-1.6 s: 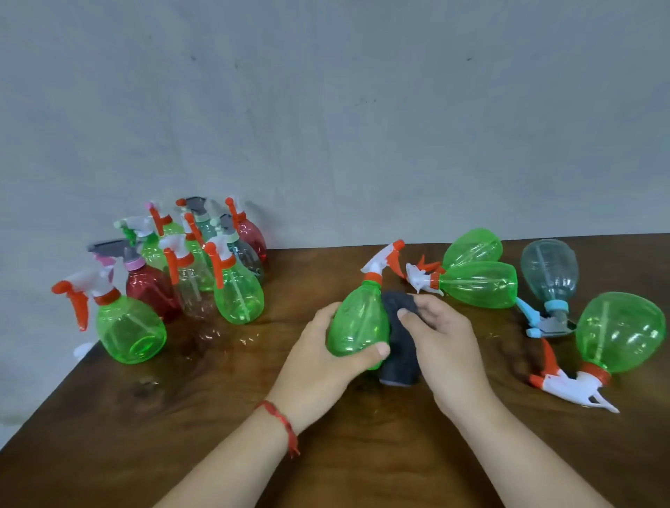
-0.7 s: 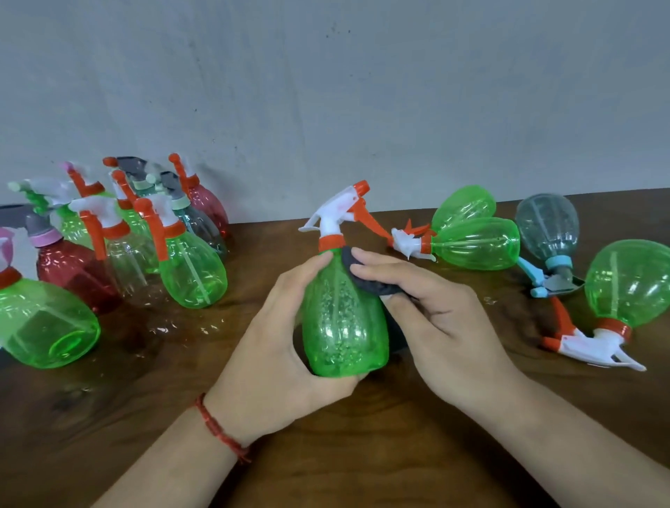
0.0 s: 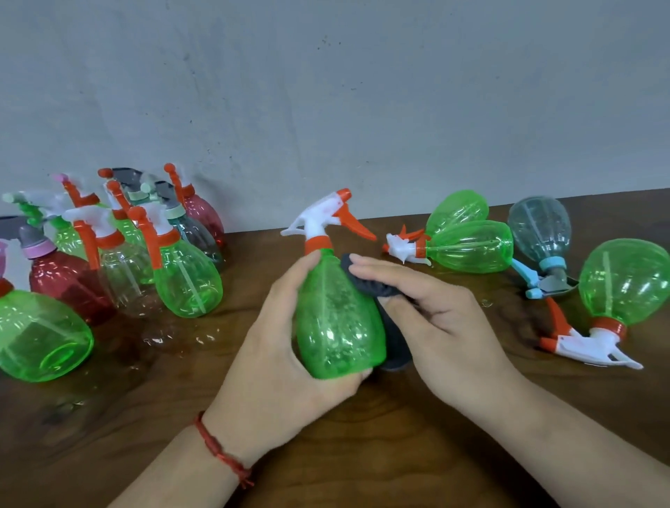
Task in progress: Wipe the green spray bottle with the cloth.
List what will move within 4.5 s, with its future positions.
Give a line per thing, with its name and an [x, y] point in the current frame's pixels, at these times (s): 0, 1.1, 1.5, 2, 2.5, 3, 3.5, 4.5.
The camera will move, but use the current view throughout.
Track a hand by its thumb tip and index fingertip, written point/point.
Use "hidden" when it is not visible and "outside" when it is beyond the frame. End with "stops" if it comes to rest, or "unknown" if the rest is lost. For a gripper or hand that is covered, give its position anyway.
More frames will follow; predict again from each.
green spray bottle with white and orange trigger: [336, 307] [329, 306] [350, 315] [291, 293] [347, 316] [351, 313] [285, 291] [352, 320]
dark grey cloth: [387, 312] [366, 311] [392, 310] [353, 330] [385, 311] [388, 304] [356, 342] [372, 290]
left hand: [370, 370]/[323, 255] [363, 359]/[315, 256] [369, 371]/[342, 270] [345, 338]/[288, 255] [372, 370]/[343, 268] [370, 372]/[349, 270] [341, 334]/[278, 254] [379, 373]/[345, 273]
right hand: [389, 298]/[358, 270] [381, 310]/[341, 283] [395, 293]/[362, 264] [372, 321]/[329, 294] [389, 296]/[354, 267] [395, 295]/[363, 263] [375, 322]/[328, 296] [392, 302]/[357, 274]

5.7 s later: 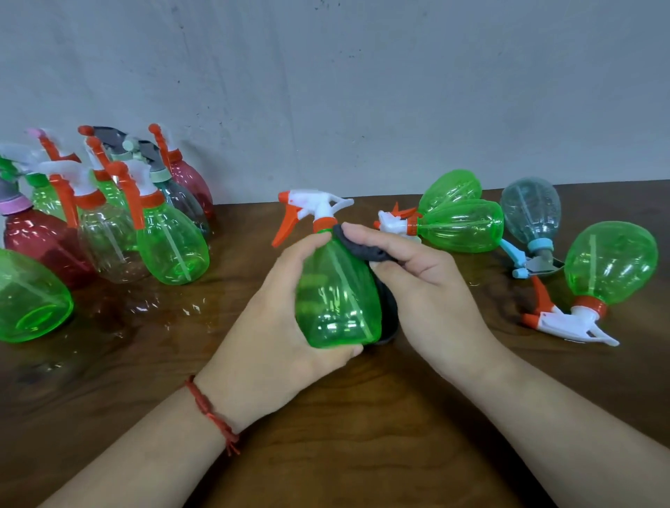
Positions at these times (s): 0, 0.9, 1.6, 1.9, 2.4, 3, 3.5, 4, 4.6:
green spray bottle with white and orange trigger: [337, 285] [272, 262] [344, 278] [310, 266] [338, 278] [338, 280] [288, 258] [343, 278] [274, 257]
dark grey cloth: [377, 278] [327, 304] [365, 243] [341, 264] [363, 251] [356, 254] [348, 301] [381, 262] [341, 302]
left hand: [360, 349]/[335, 239] [318, 310]/[275, 229] [363, 346]/[339, 236] [348, 322]/[303, 224] [358, 336]/[330, 231] [357, 329]/[332, 234] [337, 308]/[285, 222] [371, 348]/[339, 237] [330, 300]/[270, 222]
right hand: [379, 267]/[350, 235] [346, 296]/[302, 271] [382, 259]/[348, 225] [365, 270]/[327, 240] [376, 263]/[339, 230] [375, 270]/[338, 237] [362, 283]/[320, 253] [384, 263]/[353, 229] [359, 289]/[311, 257]

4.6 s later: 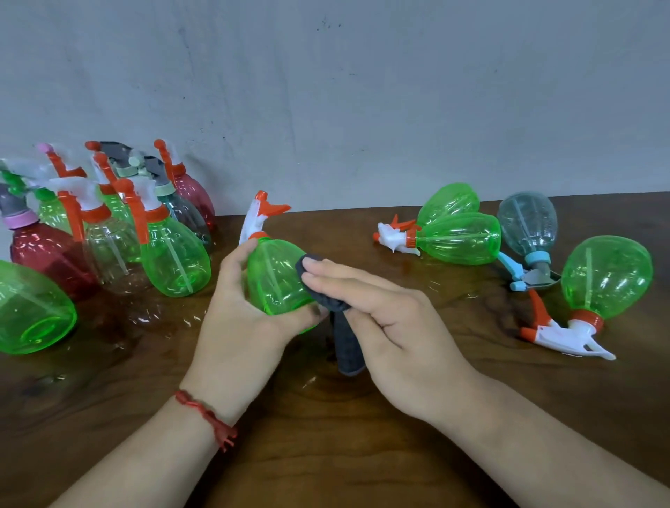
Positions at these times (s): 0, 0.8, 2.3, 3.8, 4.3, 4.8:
green spray bottle with white and orange trigger: [275, 271] [343, 299] [282, 273] [320, 284] [345, 295] [283, 271]
dark grey cloth: [341, 317] [361, 271] [346, 319] [372, 309] [388, 296] [344, 317]
left hand: [330, 314]/[272, 238] [368, 352]/[346, 257] [336, 320]/[280, 240] [344, 341]/[313, 242] [365, 357]/[341, 249] [332, 319]/[280, 231]
right hand: [358, 304]/[312, 273] [381, 283]/[344, 252] [362, 301]/[319, 277] [374, 286]/[337, 255] [386, 278]/[356, 245] [361, 304]/[316, 276]

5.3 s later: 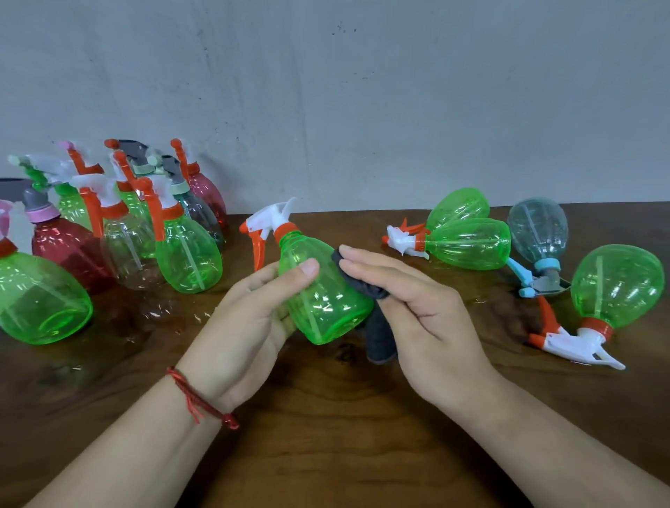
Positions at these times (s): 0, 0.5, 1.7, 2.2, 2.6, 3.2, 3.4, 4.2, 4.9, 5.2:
green spray bottle with white and orange trigger: [317, 281] [302, 250] [312, 269] [326, 286] [353, 317] [348, 319] [342, 313] [342, 316] [338, 288] [320, 302]
dark grey cloth: [376, 314] [329, 354] [383, 305] [385, 298] [377, 231] [374, 239] [372, 241] [418, 266] [394, 312] [384, 317]
left hand: [314, 272]/[322, 262] [316, 258]/[293, 217] [333, 282]/[316, 221] [352, 297]/[289, 208] [383, 332]/[333, 233] [376, 321]/[328, 238] [362, 306]/[317, 239] [358, 323]/[327, 234] [341, 295]/[305, 257] [342, 278]/[308, 252]
right hand: [388, 297]/[347, 265] [359, 299]/[319, 280] [383, 296]/[386, 254] [400, 261]/[393, 230] [405, 265]/[365, 233] [409, 271]/[365, 254] [412, 266]/[371, 243] [431, 251]/[407, 215] [405, 287]/[377, 257] [396, 292]/[369, 262]

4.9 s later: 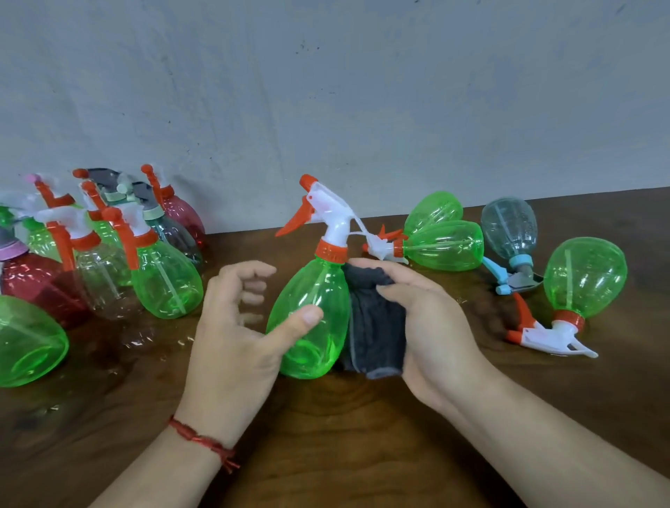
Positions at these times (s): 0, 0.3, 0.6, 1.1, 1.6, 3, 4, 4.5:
green spray bottle with white and orange trigger: [314, 304] [297, 319] [300, 316] [297, 324] [322, 344] [288, 298] [63, 329] [69, 324]
dark grey cloth: [373, 322] [363, 328] [365, 329] [358, 336] [351, 261] [357, 345] [241, 387] [385, 430]
left hand: [316, 311]/[280, 275] [316, 294]/[283, 270] [306, 297]/[283, 276] [327, 314]/[302, 253] [354, 345]/[331, 280] [300, 308]/[274, 266] [50, 357]/outside [119, 386]/[99, 351]
right hand: [382, 296]/[352, 269] [373, 302]/[344, 275] [373, 300]/[345, 273] [364, 307]/[334, 281] [369, 282]/[336, 244] [361, 317]/[324, 280] [259, 336]/[206, 336] [397, 352]/[358, 328]

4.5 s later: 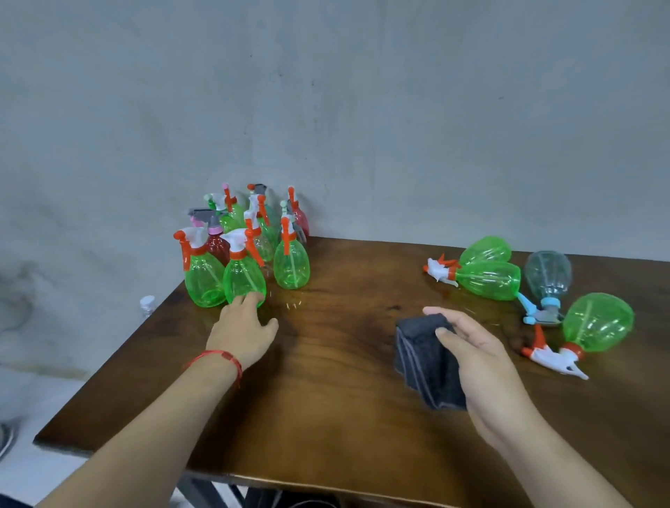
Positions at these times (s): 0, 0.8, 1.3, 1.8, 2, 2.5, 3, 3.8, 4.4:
dark grey cloth: [429, 359] [546, 369] [555, 368] [488, 344] [451, 319] [437, 298] [413, 288] [426, 306] [430, 308]
green spray bottle with white and orange trigger: [481, 279] [481, 279] [491, 274] [423, 327] [412, 326] [404, 307] [387, 290] [392, 292] [400, 303]
left hand: [276, 318]/[263, 297] [488, 296]/[474, 269] [523, 290]/[471, 255] [437, 344]/[424, 282] [439, 344]/[404, 287] [419, 349]/[406, 275] [404, 329]/[386, 260] [411, 329]/[386, 261] [411, 343]/[403, 275]
right hand: [442, 326]/[424, 307] [548, 349]/[545, 335] [557, 353]/[554, 337] [491, 325]/[487, 309] [453, 304]/[448, 290] [442, 285]/[438, 265] [418, 298]/[403, 272] [429, 303]/[410, 276] [430, 300]/[412, 276]

